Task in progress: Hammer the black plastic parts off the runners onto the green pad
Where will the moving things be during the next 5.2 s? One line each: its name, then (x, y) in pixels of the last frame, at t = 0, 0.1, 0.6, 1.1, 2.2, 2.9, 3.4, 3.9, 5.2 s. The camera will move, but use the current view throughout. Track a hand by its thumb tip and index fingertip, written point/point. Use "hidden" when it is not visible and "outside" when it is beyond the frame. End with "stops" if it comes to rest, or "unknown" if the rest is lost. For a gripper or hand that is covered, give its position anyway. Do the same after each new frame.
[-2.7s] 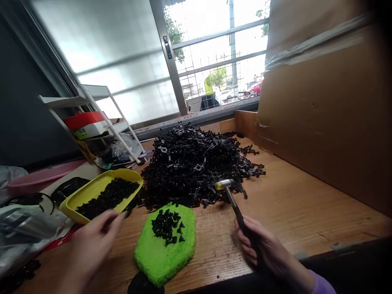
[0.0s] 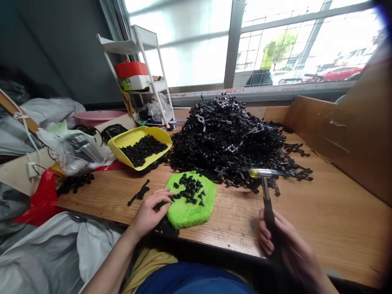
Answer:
black plastic runner strips: (140, 193) (140, 193) (140, 193) (140, 193) (140, 193) (140, 193) (139, 193) (144, 192) (160, 200)
left hand: (168, 202)/(172, 203) (168, 201)/(171, 198) (171, 196)/(173, 193) (173, 194)/(176, 194) (173, 182)/(174, 178) (172, 186)/(172, 186) (137, 185)/(134, 190) (142, 192)/(143, 189) (164, 198)/(162, 194)

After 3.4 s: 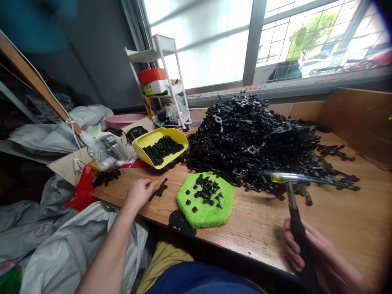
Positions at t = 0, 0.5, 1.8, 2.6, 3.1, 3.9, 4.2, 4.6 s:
small mallet with black handle: (294, 214) (295, 215) (294, 214) (217, 200) (212, 201) (218, 199) (213, 202) (218, 201)
black plastic runner strips: (159, 190) (163, 189) (179, 198) stops
left hand: (157, 183)/(154, 187) (161, 190)/(162, 187) (181, 197)/(179, 192) stops
right hand: (300, 228)/(289, 229) (303, 229)/(291, 228) (302, 229)/(290, 228) (230, 206)/(235, 213) (224, 204)/(231, 212) (227, 205)/(231, 214) (224, 207)/(229, 214) (228, 207)/(233, 216)

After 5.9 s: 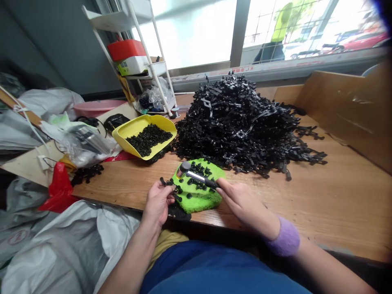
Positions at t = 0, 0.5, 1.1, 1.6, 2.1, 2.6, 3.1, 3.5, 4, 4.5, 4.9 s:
small mallet with black handle: (209, 183) (209, 179) (209, 186) (214, 173) (211, 185) (226, 186) (225, 186) (216, 195) (218, 196) (226, 188) (222, 184)
black plastic runner strips: (170, 187) (169, 187) (170, 187) (170, 185) (170, 190) (176, 187) (176, 188) (174, 186) (174, 186) (175, 185) (178, 184)
left hand: (176, 185)/(169, 183) (174, 185)/(168, 184) (175, 185)/(169, 184) (175, 185)/(168, 185) (175, 187)/(169, 186) (180, 187)/(174, 186) (182, 187)/(171, 187) (180, 186)/(169, 188) (179, 188)/(170, 186) (178, 179)/(176, 181) (181, 178)/(179, 182)
right hand: (217, 190)/(222, 196) (218, 185)/(222, 192) (218, 190)/(223, 197) (218, 185)/(222, 191) (220, 191)/(223, 197) (233, 192)/(231, 199) (232, 195)/(234, 203) (230, 201)/(234, 208) (229, 201)/(233, 209) (235, 193)/(234, 201) (230, 189)/(228, 195)

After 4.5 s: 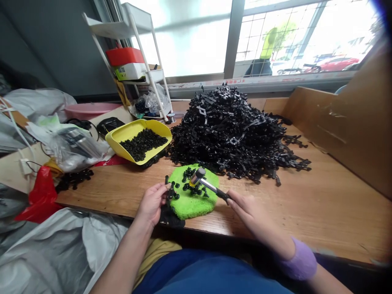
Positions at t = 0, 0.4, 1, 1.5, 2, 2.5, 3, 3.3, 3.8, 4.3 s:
small mallet with black handle: (220, 194) (217, 189) (205, 180) (199, 179) (202, 173) (201, 178) (223, 181) (219, 199) (205, 189) (212, 193)
right hand: (229, 198)/(228, 206) (224, 194)/(223, 200) (213, 186)/(216, 192) (210, 184)/(214, 189) (209, 183)/(214, 188) (208, 182)/(213, 188) (230, 184)/(234, 191) (229, 200)/(234, 208) (215, 194)/(219, 199) (221, 196)/(219, 200)

